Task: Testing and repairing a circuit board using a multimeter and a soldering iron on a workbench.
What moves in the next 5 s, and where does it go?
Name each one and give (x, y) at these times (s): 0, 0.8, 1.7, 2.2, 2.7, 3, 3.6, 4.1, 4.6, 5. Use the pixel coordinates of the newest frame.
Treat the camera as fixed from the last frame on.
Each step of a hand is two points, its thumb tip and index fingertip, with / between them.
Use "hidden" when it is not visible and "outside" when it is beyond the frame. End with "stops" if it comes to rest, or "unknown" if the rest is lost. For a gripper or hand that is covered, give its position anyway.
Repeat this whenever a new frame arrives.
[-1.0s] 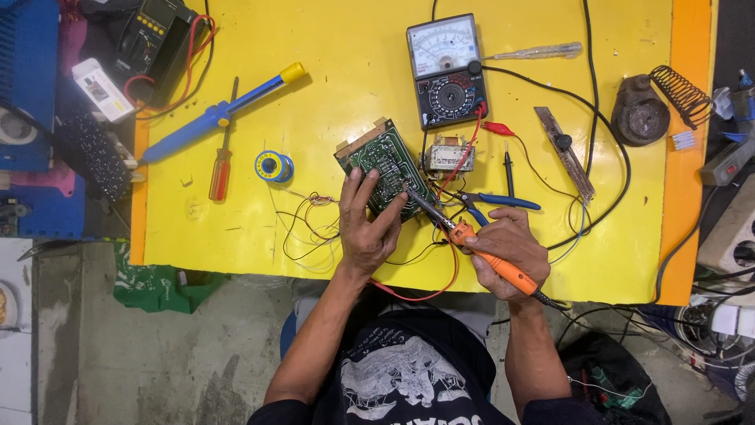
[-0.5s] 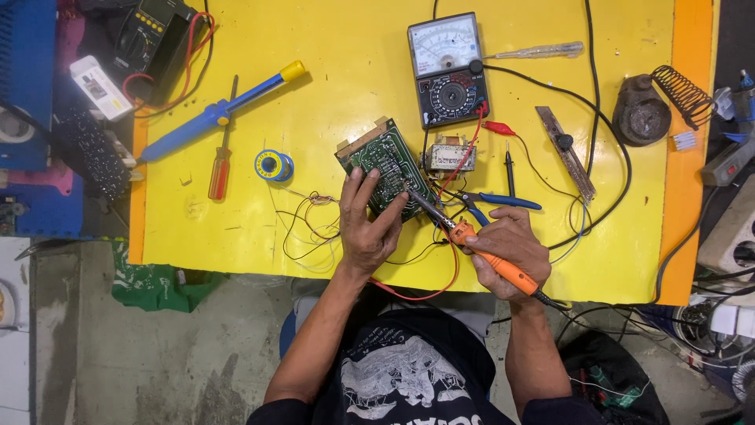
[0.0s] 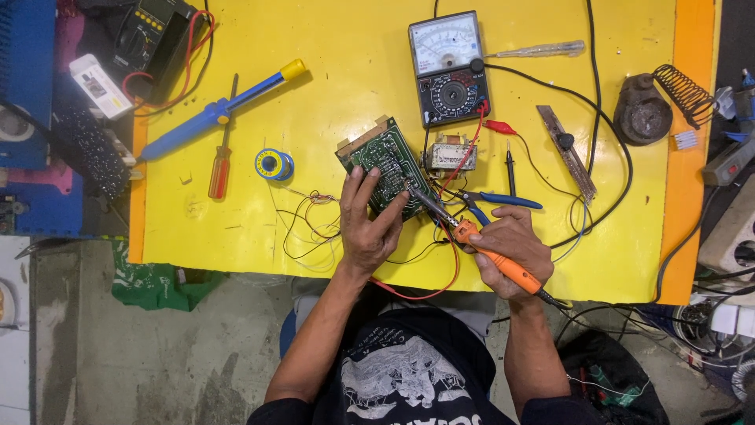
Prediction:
orange soldering iron: (487, 248) (489, 249) (568, 254) (700, 236) (735, 170) (745, 180) outside (720, 153) stops
left hand: (399, 204)/(409, 194) (399, 204)/(409, 194) (388, 191)/(400, 181) (390, 195)/(403, 181) (394, 199)/(401, 187) (395, 199)/(403, 188) (398, 198)/(405, 185) (395, 199)/(402, 187) (394, 200)/(393, 181) (395, 205)/(390, 191)
right hand: (476, 253)/(471, 238) (480, 255)/(474, 240) (560, 260)/(561, 244) (699, 237)/(715, 218) outside/(753, 169) outside outside (557, 189)/(566, 176) (414, 203)/(427, 179) (414, 204)/(425, 181)

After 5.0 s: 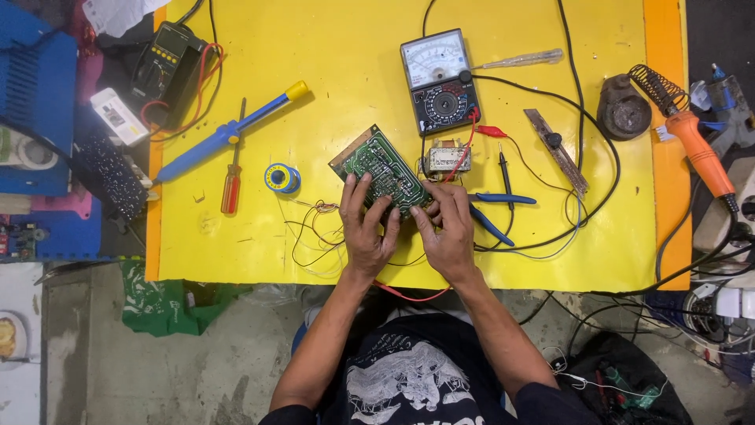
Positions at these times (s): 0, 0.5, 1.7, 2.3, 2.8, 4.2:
green circuit board with heatsink: (380, 174) (375, 195) (367, 167) (368, 164) (369, 162) (361, 179)
left hand: (397, 208)/(392, 195) (358, 185)/(313, 149) (336, 153)/(322, 133) (332, 147)/(325, 137) (332, 148)/(325, 138) (325, 166)/(317, 150)
right hand: (415, 207)/(424, 184) (415, 203)/(414, 184) (458, 197)/(456, 190) (384, 212)/(401, 217) (396, 208)/(416, 185) (456, 237)/(451, 221)

